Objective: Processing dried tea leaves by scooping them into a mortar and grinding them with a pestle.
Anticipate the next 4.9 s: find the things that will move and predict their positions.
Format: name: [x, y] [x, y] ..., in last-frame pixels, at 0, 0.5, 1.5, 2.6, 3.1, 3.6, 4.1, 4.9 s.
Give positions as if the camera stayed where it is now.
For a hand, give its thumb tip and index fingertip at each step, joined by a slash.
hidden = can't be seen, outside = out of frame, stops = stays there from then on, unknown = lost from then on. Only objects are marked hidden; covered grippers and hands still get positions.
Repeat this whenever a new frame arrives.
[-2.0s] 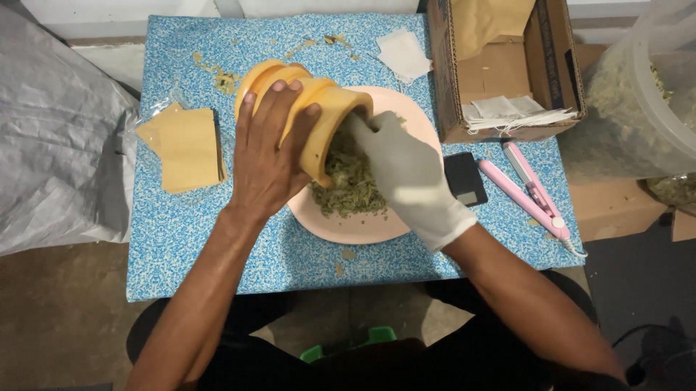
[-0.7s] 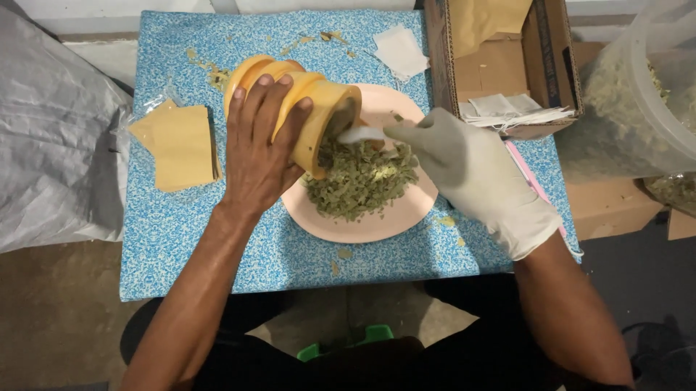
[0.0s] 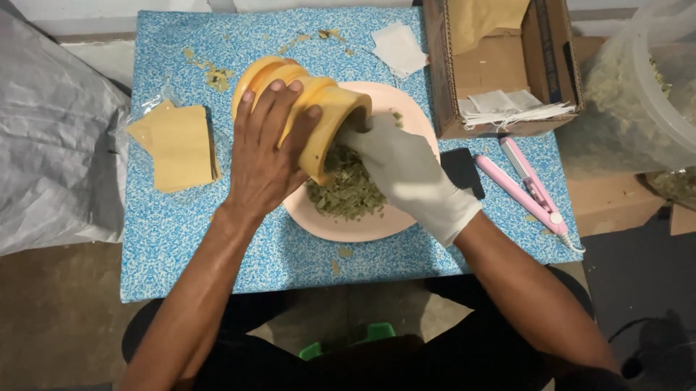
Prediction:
yellow wooden mortar: [302, 111] [299, 107] [303, 111] [294, 107] [301, 112] [293, 111] [289, 111] [195, 138]
white plastic spoon: [354, 141] [349, 147] [348, 134] [348, 153] [344, 118] [337, 143] [369, 129] [396, 119]
left hand: [325, 173]/[322, 104] [333, 166]/[318, 100] [329, 149]/[306, 104] [330, 145]/[299, 100] [323, 151]/[299, 103] [318, 149]/[292, 106] [309, 147]/[267, 94] [248, 169]/[162, 121]
right hand: [363, 146]/[343, 133] [384, 144]/[355, 133] [387, 152]/[355, 135] [406, 166]/[372, 144] [388, 137]/[364, 145] [387, 162]/[345, 143] [442, 145]/[408, 119] [444, 144]/[422, 121]

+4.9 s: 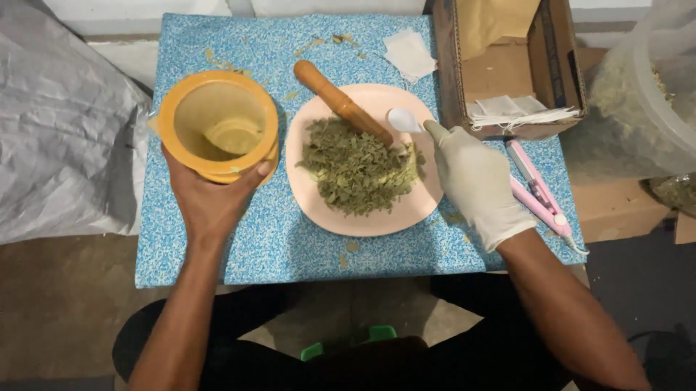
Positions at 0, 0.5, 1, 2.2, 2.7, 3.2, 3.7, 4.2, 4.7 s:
yellow wooden mortar: [220, 128] [209, 145] [201, 166] [191, 40] [197, 38] stops
white plastic spoon: [406, 122] [394, 125] [391, 123] [390, 123] [390, 122] [390, 124] stops
wooden pestle: [343, 104] [343, 104] [343, 104] [343, 104] [343, 104] [343, 104] [332, 98] [336, 82] [328, 83]
left hand: [265, 160]/[189, 112] [266, 180]/[193, 127] [247, 219]/[198, 159] [231, 53]/[159, 14] [232, 50]/[164, 17] [213, 53]/[98, 29] [304, 125]/[311, 120] [328, 98]/[320, 99] [347, 92]/[342, 74]
right hand: [451, 146]/[430, 124] [423, 164]/[419, 147] [414, 156]/[422, 156] [409, 150]/[419, 149] [408, 148]/[421, 150] [412, 148]/[413, 141] [339, 112]/[353, 102] [350, 119]/[354, 100] [409, 128]/[403, 111]

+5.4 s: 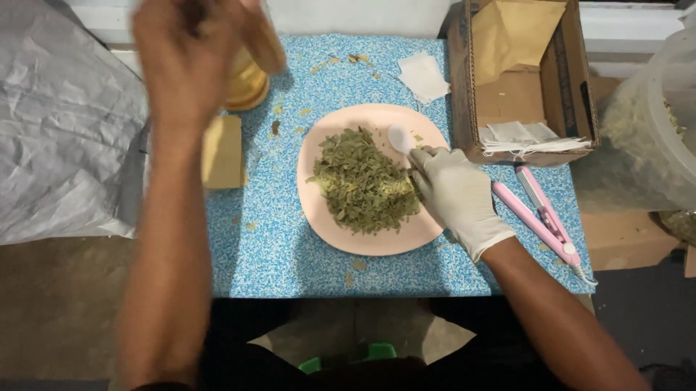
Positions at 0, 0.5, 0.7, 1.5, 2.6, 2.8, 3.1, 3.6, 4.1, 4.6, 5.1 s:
white plastic spoon: [401, 140] [401, 138] [401, 137] [400, 138] [399, 142] [399, 142] [399, 143] [400, 145] [420, 175] [386, 180] [418, 169]
wooden pestle: [257, 35] [206, 15] [207, 27] [206, 28] [165, 0] [194, 36] stops
pink plate of tea leaves: [374, 179] [374, 179] [374, 179] [374, 179] [374, 179] [374, 179] [374, 179] [376, 182] [377, 180] [367, 190] [368, 198]
left hand: [257, 6]/[244, 28] outside/[192, 4] [218, 45]/[208, 50] [190, 9]/[173, 3] outside outside [187, 81]/[191, 89] [307, 168]/[315, 134] [299, 176]/[285, 134] [298, 212]/[269, 159] [306, 236]/[275, 182]
right hand: [415, 171]/[415, 154] [415, 176]/[416, 154] [414, 174]/[415, 152] [413, 166]/[416, 154] [411, 166]/[418, 156] [414, 165]/[420, 157] [411, 166]/[422, 159] [416, 169]/[418, 152] [444, 183]/[439, 172] [419, 185]/[413, 178] [448, 177]/[438, 171]

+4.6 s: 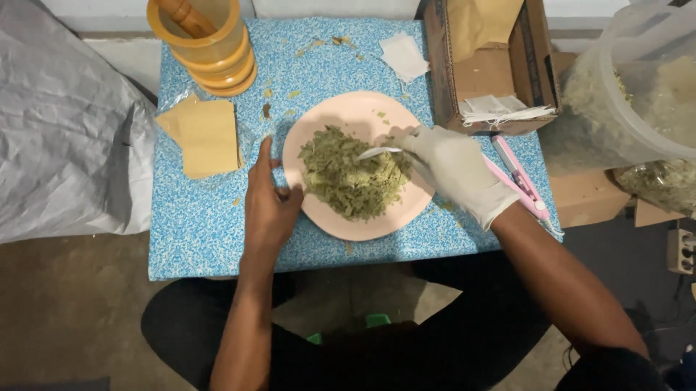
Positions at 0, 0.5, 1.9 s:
white plastic spoon: [377, 152] [406, 142] [387, 140]
left hand: [298, 186]/[267, 137] [308, 207]/[275, 159] [281, 138]/[290, 127]
right hand: [408, 155]/[402, 149] [433, 148]/[423, 143] [390, 184]/[393, 177]

